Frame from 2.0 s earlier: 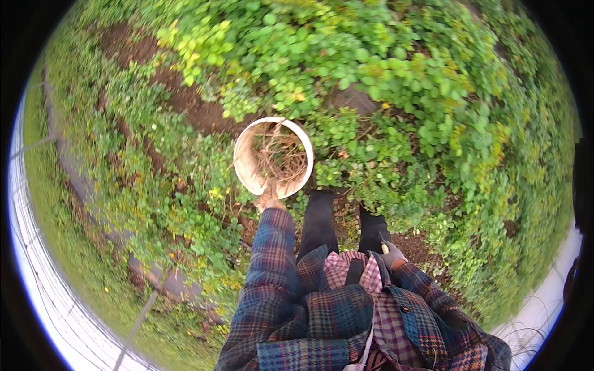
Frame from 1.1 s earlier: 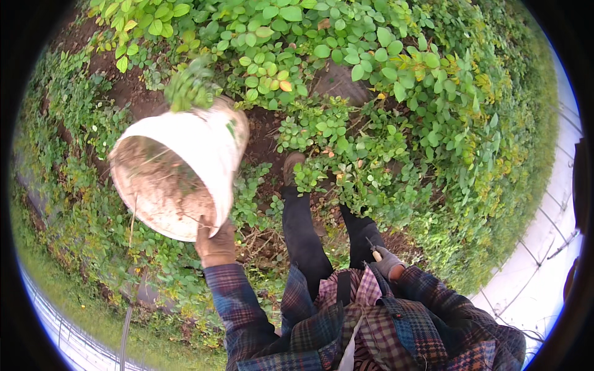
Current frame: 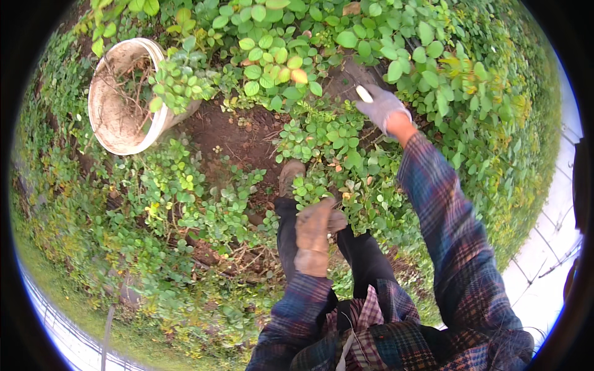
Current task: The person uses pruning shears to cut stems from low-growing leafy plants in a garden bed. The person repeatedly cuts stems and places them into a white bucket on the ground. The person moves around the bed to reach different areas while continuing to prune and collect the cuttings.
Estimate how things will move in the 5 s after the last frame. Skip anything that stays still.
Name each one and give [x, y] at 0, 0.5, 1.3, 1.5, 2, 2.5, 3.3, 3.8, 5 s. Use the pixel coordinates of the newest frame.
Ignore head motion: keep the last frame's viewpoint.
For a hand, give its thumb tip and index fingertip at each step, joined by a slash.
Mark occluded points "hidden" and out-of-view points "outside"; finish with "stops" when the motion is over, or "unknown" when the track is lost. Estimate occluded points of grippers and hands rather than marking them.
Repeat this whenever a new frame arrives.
white plastic bucket: [135, 96] [135, 96] [135, 96] [135, 96] [135, 96] [135, 96] [135, 96] [135, 96] [154, 97]
white-handled pruning shears: [360, 90] [353, 77] [354, 90] [347, 85] [375, 96] [431, 223] [383, 248] [317, 173] [147, 110]
long dry branched stem: hidden hidden hidden hidden hidden [394, 154] [43, 235] [114, 123] hidden
left hand: [326, 201]/[328, 201] [343, 187]/[346, 182] [330, 170]/[331, 163] [330, 169]/[331, 162] [329, 170]/[331, 167] [399, 182]/[392, 180] [67, 170]/[72, 157] [124, 111]/[126, 124] [153, 137]/[165, 138]
right hand: [360, 103]/[367, 89] [354, 88]/[355, 75] [352, 101]/[353, 88] [343, 96]/[350, 88] [373, 110]/[377, 85] [420, 234]/[436, 214] [375, 266]/[384, 238] [310, 200]/[322, 158] [150, 111]/[155, 102]

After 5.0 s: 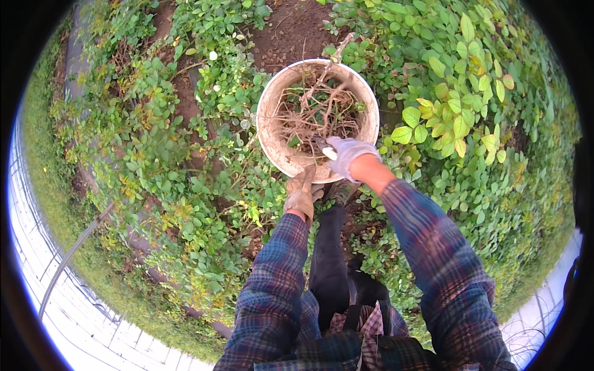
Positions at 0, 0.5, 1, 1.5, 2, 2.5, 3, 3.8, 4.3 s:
white plastic bucket: [317, 121] [315, 122] [296, 103] [278, 40] [273, 42] stops
white-handled pruning shears: [326, 149] [330, 97] [369, 147] [423, 245] [434, 240] [442, 236] [437, 238] [429, 241] [422, 198]
left hand: [310, 169]/[310, 169] [311, 170]/[306, 169] [297, 155]/[293, 154] [292, 81]/[305, 89] [386, 250]/[388, 251] [387, 251]/[385, 250] [396, 251]/[391, 249] [418, 231]/[416, 226] [406, 227]/[401, 216]
right hand: [335, 160]/[333, 145] [335, 114]/[336, 97] [368, 173]/[374, 134] [415, 258]/[422, 244] [415, 214]/[422, 204] [433, 234]/[438, 229] [423, 221]/[428, 209] [426, 248]/[434, 236] [423, 216]/[424, 201]

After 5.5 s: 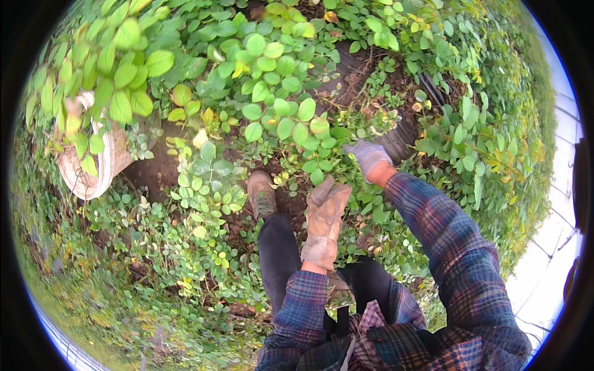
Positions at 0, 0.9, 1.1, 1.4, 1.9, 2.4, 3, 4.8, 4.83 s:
white-handled pruning shears: [349, 151] [344, 132] [372, 138] [364, 127] [345, 142] [354, 144] [364, 160] [391, 192] [398, 199]
forked brown stem with small leaves: hidden hidden hidden hidden [374, 93] [374, 93] [374, 93] [365, 129] [373, 131]
left hand: [342, 196]/[330, 179] [340, 190]/[331, 171] [343, 187]/[333, 170] [339, 185]/[332, 171] [331, 183]/[319, 172] [333, 188]/[325, 177] [334, 188]/[329, 173] [338, 208]/[340, 200] [338, 215]/[340, 205]
right hand: [356, 157]/[344, 147] [356, 146]/[348, 129] [372, 152]/[373, 127] [370, 144]/[367, 120] [341, 118]/[333, 132] [348, 146]/[343, 143] [365, 161]/[352, 163] [381, 207]/[395, 174] [387, 218]/[401, 184]

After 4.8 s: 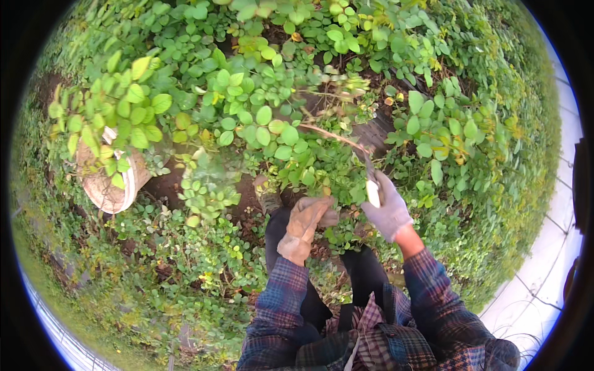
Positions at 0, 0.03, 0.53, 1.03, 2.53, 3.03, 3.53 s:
white-handled pruning shears: [370, 181] [377, 186] [310, 287] [326, 212] [350, 84] [391, 117] [402, 170]
forked brown stem with small leaves: [329, 133] [336, 134] [188, 252] [79, 192] hidden hidden hidden
left hand: [322, 199]/[327, 192] [322, 205]/[326, 196] [243, 237]/[249, 225] [101, 211]/[96, 197] [285, 254]/[294, 251] [281, 161]/[330, 166] [210, 237]/[233, 221]
right hand: [361, 195]/[374, 165] [366, 204]/[380, 173] [317, 311]/[310, 272] [320, 239]/[328, 199] [343, 89]/[358, 85] [392, 138]/[396, 102] [402, 198]/[406, 153]

